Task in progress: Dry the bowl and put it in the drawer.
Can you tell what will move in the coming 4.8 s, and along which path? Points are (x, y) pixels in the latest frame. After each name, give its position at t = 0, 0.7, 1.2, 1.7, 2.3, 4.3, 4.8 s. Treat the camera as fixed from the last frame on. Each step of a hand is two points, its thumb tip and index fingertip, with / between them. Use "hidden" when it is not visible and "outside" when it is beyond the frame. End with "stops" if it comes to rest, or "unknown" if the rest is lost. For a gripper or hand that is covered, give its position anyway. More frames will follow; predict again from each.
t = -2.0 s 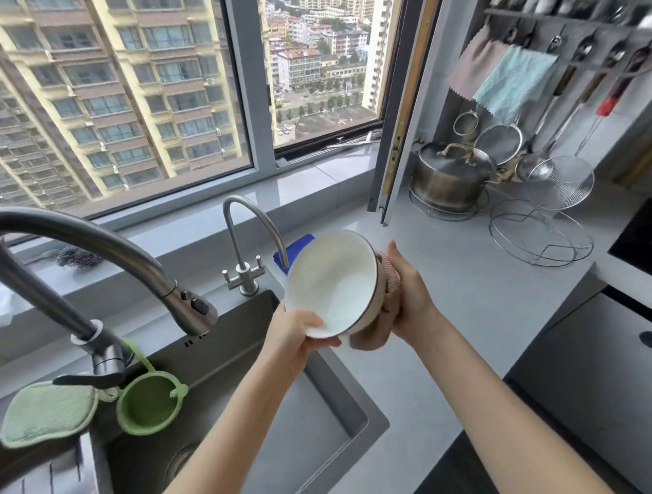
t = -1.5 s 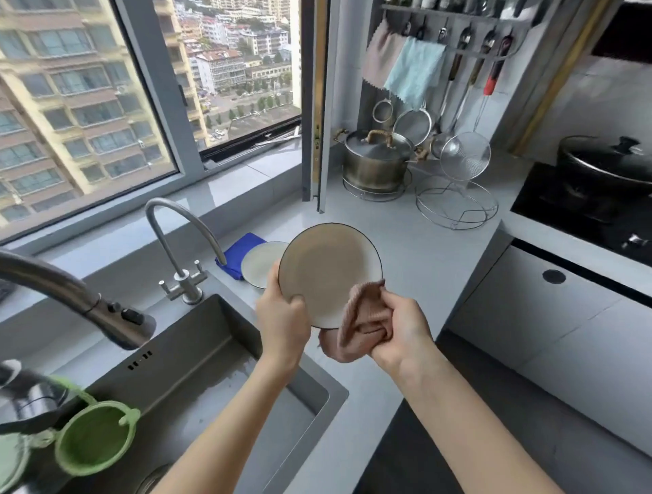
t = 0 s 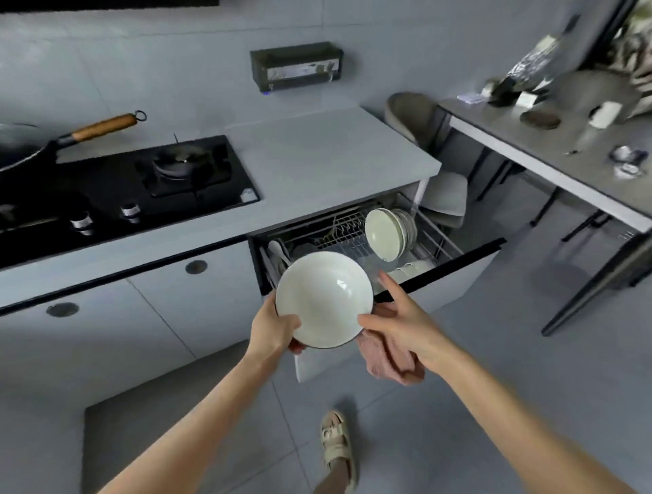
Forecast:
white bowl with dark rim: (324, 299) (340, 223) (317, 237) (313, 246) (303, 218) hidden hidden
pink dish cloth: (389, 353) (386, 231) (359, 233) (353, 237) (267, 259) hidden hidden
left hand: (294, 323)/(294, 288) (330, 251)/(323, 247) (308, 259)/(298, 255) (309, 270)/(300, 269) (246, 254)/(278, 254) unknown
right hand: (356, 321)/(373, 271) (367, 219)/(375, 203) (346, 232)/(343, 216) (342, 236)/(336, 222) (271, 258)/(252, 236) unknown

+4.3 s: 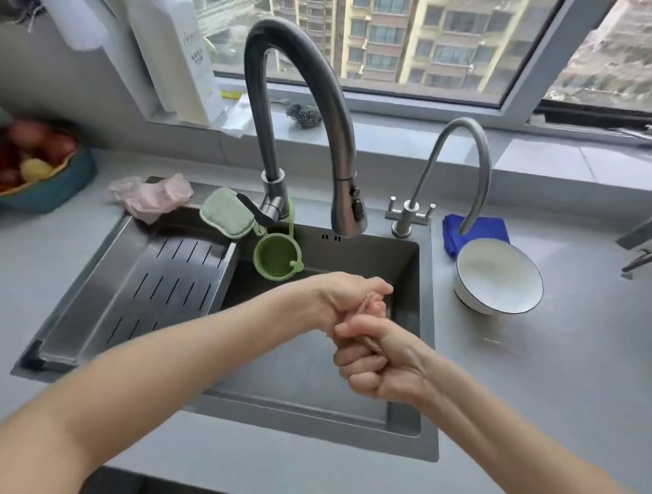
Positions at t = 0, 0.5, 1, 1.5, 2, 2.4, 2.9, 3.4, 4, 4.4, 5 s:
white bowl with dark rim: (497, 277) (497, 277) (497, 277) (497, 277) (486, 287) (412, 331) (378, 353) (383, 359) (386, 394) (389, 339) (422, 308)
pink dish cloth: (365, 321) (380, 324) (393, 328) (533, 323) (580, 267) (427, 293) (378, 391) (389, 350) (378, 353) (436, 359) (489, 293)

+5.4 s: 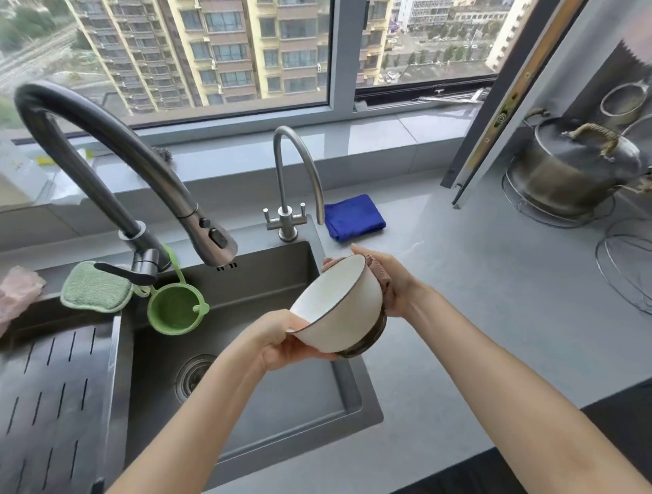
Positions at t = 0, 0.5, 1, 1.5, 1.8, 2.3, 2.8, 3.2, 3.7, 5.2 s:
white bowl with dark rim: (340, 307) (351, 279) (396, 339) (491, 351) outside outside outside hidden hidden outside
pink dish cloth: (375, 275) (396, 314) (437, 300) (517, 358) outside outside outside hidden hidden outside
left hand: (316, 341)/(328, 325) (313, 289)/(316, 288) (336, 312)/(347, 309) (478, 387)/(461, 308) outside/(589, 422) outside outside outside unknown
right hand: (351, 246)/(329, 266) (376, 285)/(362, 263) (419, 320)/(439, 255) (505, 371)/(505, 352) (647, 442)/(645, 411) outside outside unknown

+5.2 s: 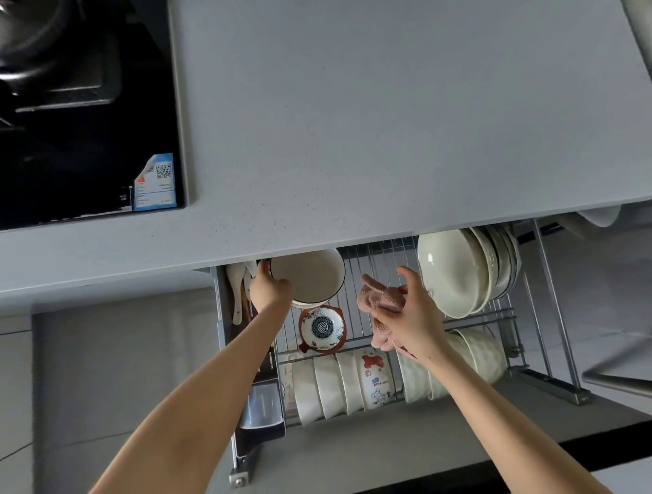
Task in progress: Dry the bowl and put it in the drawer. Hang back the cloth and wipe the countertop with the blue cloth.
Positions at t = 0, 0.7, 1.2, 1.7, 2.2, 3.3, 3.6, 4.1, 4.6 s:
pink dish cloth: (382, 311) (364, 306) (42, 466) outside outside hidden hidden hidden hidden
left hand: (274, 285)/(274, 263) (273, 283)/(253, 290) outside/(71, 418) outside outside unknown
right hand: (371, 303)/(393, 266) (354, 311)/(373, 266) outside outside outside unknown

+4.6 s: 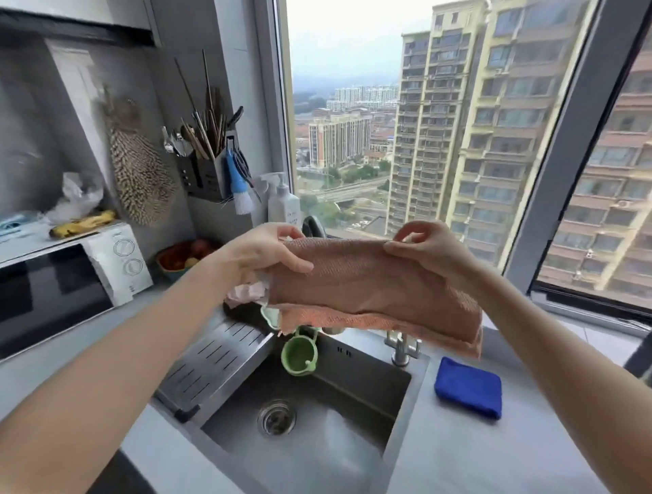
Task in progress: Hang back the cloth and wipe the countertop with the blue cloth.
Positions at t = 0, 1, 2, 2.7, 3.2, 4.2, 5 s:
pink dish cloth: (372, 290) (314, 267) stops
blue cloth: (469, 387) (469, 387) outside outside outside outside outside
left hand: (314, 273)/(311, 252) (386, 288)/(391, 287) (422, 407)/(433, 405) (462, 455)/(476, 458) (493, 459)/(506, 462) (452, 437)/(461, 438) (379, 445)/(389, 445)
right hand: (380, 245)/(391, 248) (488, 366)/(485, 367) outside outside outside outside outside

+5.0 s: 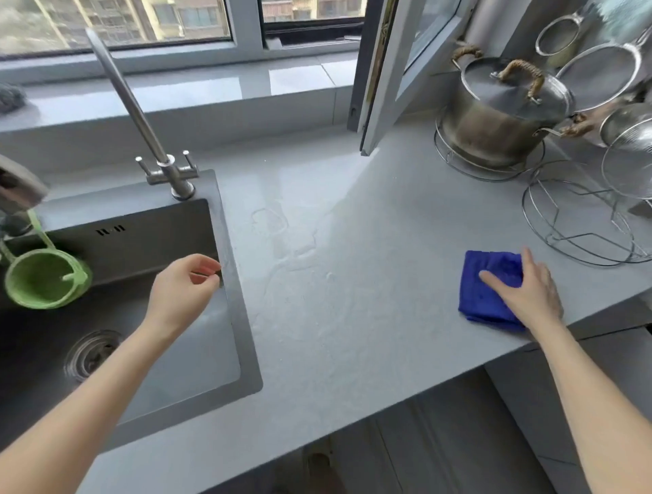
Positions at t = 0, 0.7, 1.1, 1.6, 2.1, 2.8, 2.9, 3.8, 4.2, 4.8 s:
blue cloth: (494, 288) (284, 272) (450, 333) (182, 335) (430, 275) (336, 223) (406, 208) (254, 213) (296, 163) (204, 299)
left hand: (214, 279)/(222, 271) (162, 336)/(172, 326) (135, 376)/(145, 364) (96, 390)/(105, 377) (126, 364)/(137, 351) (154, 299)/(162, 287) (163, 291)/(172, 278) (129, 262)/(134, 248) (126, 267)/(132, 254) (125, 280)/(131, 277)
right hand: (480, 270)/(522, 248) (285, 279)/(280, 249) (425, 338)/(454, 315) (196, 379)/(178, 350) (415, 277)/(440, 260) (336, 234)/(339, 216) (400, 218)/(408, 204) (266, 229)/(256, 206) (276, 181)/(293, 160) (207, 301)/(199, 283)

